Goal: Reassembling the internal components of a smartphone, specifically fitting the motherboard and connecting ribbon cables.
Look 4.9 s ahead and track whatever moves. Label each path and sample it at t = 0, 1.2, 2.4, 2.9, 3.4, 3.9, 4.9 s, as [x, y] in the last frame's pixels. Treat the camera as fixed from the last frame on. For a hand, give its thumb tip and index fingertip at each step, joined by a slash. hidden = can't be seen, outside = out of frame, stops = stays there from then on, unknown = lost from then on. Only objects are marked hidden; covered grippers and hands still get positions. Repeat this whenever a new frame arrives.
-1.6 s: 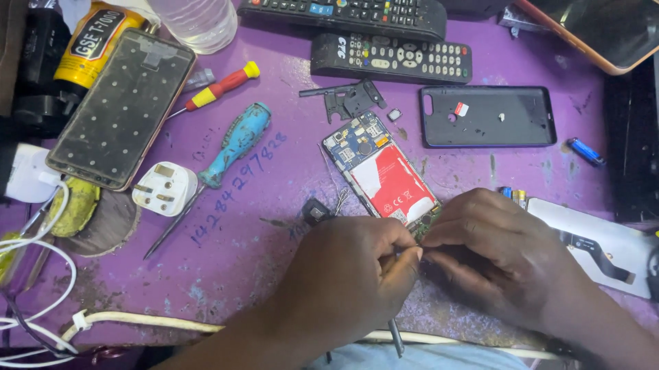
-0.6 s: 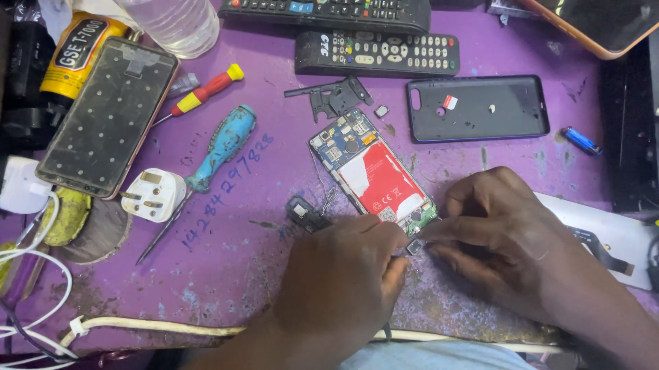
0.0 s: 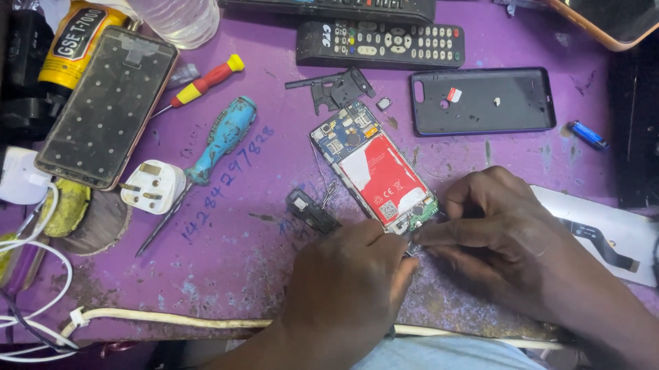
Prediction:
black U-shaped plastic phone frame: [391, 329] [384, 311] [351, 344] [343, 314] [358, 212] [386, 205] [435, 234]
left hand: [415, 265]/[392, 267] [394, 229]/[385, 229] [346, 354]/[366, 329] [353, 308]/[381, 257] [345, 203]/[386, 188] [418, 239]/[408, 198] [455, 244]/[393, 227]
right hand: [430, 259]/[411, 239] [427, 238]/[409, 199] [414, 230]/[400, 204] [410, 228]/[394, 201] [415, 226]/[401, 199] [415, 232]/[409, 211] [415, 248]/[410, 220]

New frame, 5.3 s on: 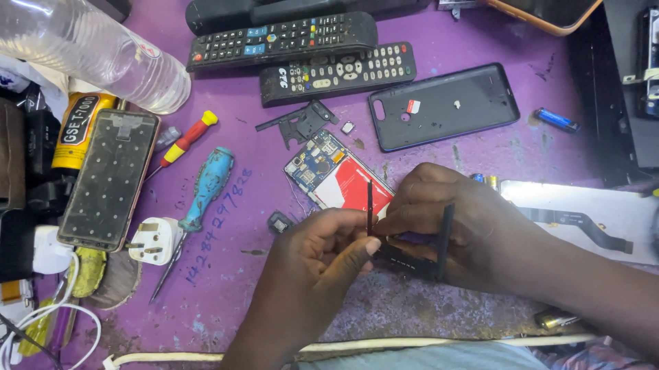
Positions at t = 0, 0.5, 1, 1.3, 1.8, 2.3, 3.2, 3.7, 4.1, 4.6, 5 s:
black U-shaped plastic phone frame: [408, 261] [410, 261] [413, 258] [415, 255] [404, 238] [400, 236] [393, 242] [390, 243] [393, 243] stops
left hand: [374, 243]/[375, 227] [372, 251]/[369, 247] [377, 250]/[372, 243] [377, 250]/[372, 244] [376, 254]/[369, 249] [386, 262]/[374, 252] [382, 257]/[377, 244] [380, 258]/[372, 255] [385, 260]/[367, 251] [384, 260]/[368, 247] [380, 263]/[366, 249]
right hand: [378, 263]/[373, 235] [387, 255]/[377, 239] [388, 258]/[378, 245] [396, 237]/[380, 240] [455, 187]/[389, 172] [427, 245]/[381, 179] [419, 243]/[384, 187] [411, 232]/[413, 234] [422, 243]/[417, 231] stops

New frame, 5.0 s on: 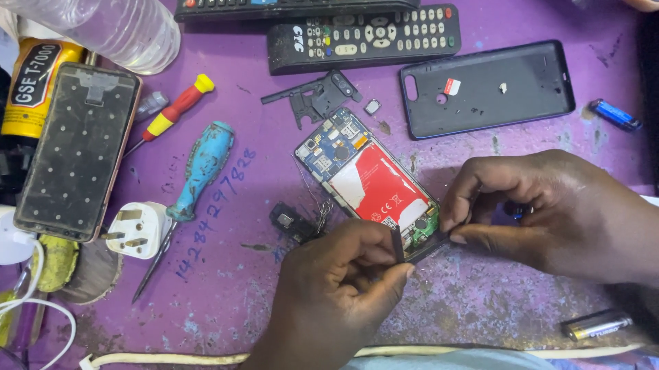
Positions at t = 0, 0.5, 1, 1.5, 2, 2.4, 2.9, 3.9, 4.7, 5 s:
black U-shaped plastic phone frame: [426, 248] [431, 243] [416, 252] [416, 256] [418, 248] [398, 232] [397, 241] [399, 239] [369, 133] [352, 145]
left hand: [407, 270]/[395, 255] [405, 267]/[394, 255] [403, 265]/[398, 256] [401, 264]/[400, 255] [406, 260]/[398, 245] [404, 248]/[371, 186] [393, 244]/[385, 206] [383, 242]/[391, 229] [331, 141]/[319, 160] [317, 151]/[309, 170]
right hand: [455, 246]/[453, 233] [444, 259]/[432, 209] [417, 266]/[415, 244] [416, 270]/[408, 251] [420, 270]/[414, 231] [420, 269]/[413, 250] [416, 259]/[413, 245] [429, 256]/[418, 230] [398, 248]/[399, 212] [396, 246]/[396, 214]

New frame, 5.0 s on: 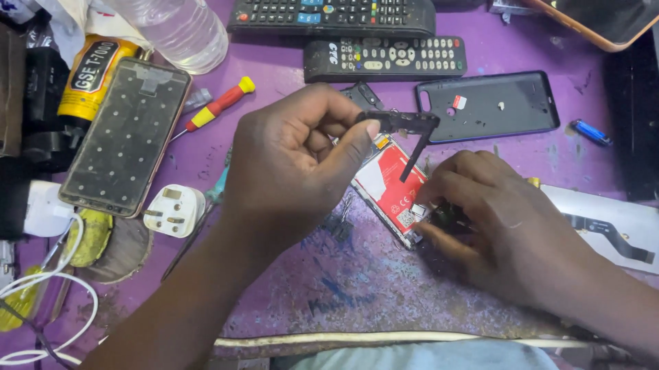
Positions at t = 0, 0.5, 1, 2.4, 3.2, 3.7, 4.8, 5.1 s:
black U-shaped plastic phone frame: [402, 122] [404, 121] [411, 133] [436, 156] [432, 165] [431, 162] [429, 183] [421, 191]
left hand: [371, 128]/[362, 143] [372, 126]/[366, 138] [362, 146]/[391, 138] [413, 206]/[405, 206] [427, 215]/[412, 227] [412, 215]/[406, 222] [405, 233]/[392, 242] [405, 255]/[398, 251]
right hand: [418, 228]/[419, 199] [424, 226]/[420, 203] [418, 228]/[426, 210] [447, 223]/[438, 199] [442, 209]/[434, 202] [445, 209]/[429, 193] [441, 211]/[432, 193] [442, 213]/[427, 192]

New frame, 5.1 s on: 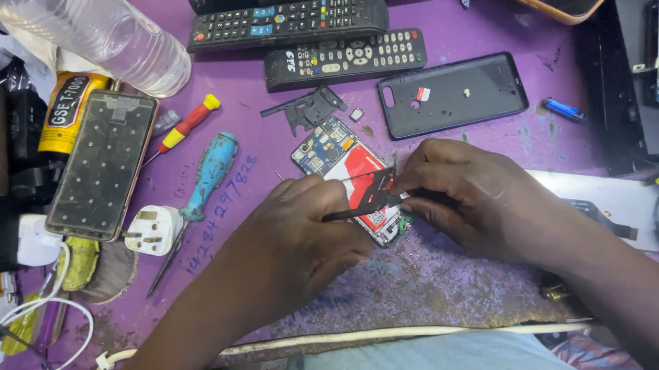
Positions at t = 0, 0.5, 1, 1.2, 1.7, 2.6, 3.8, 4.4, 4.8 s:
black U-shaped plastic phone frame: [377, 191] [244, 180] [367, 141] [375, 144] [360, 137] [353, 135] [365, 142] [373, 151] [372, 152]
small green circuit board: [403, 220] [398, 221] [398, 216] [398, 220] [406, 217] [411, 214] hidden hidden [415, 213]
left hand: [366, 257]/[359, 254] [247, 266]/[272, 246] [380, 229]/[352, 207] [386, 229]/[367, 208] [380, 214]/[378, 203] [383, 216]/[386, 197] [384, 219]/[383, 217] [388, 240]/[382, 224] [394, 231]/[385, 219]
right hand: [404, 211]/[389, 191] [400, 215]/[385, 204] [400, 217]/[391, 205] [400, 221]/[391, 208] [406, 208]/[396, 196] [407, 204]/[404, 196] [403, 227]/[396, 216] [399, 233]/[398, 221] [399, 233]/[395, 213]

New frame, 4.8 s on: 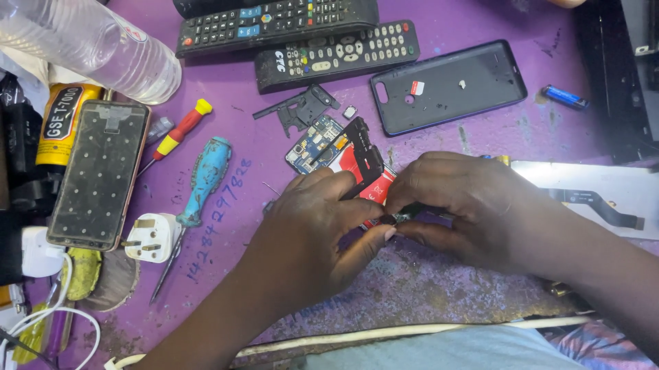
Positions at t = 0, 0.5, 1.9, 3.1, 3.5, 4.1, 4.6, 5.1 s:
black U-shaped plastic phone frame: [364, 152] [360, 155] [349, 151] [319, 166] [338, 189] [367, 265] [365, 260] [392, 255]
left hand: [388, 232]/[380, 220] [382, 227]/[384, 206] [377, 221]/[382, 200] [317, 229]/[319, 249] [302, 220]/[318, 181] [328, 259]/[325, 237] [328, 258]/[332, 254] [355, 248]/[360, 237]
right hand: [393, 234]/[389, 214] [393, 228]/[393, 210] [396, 221]/[390, 202] [397, 219]/[403, 227] [398, 219]/[406, 226] [401, 220]/[409, 228] [405, 222]/[409, 230] [402, 234]/[404, 237]

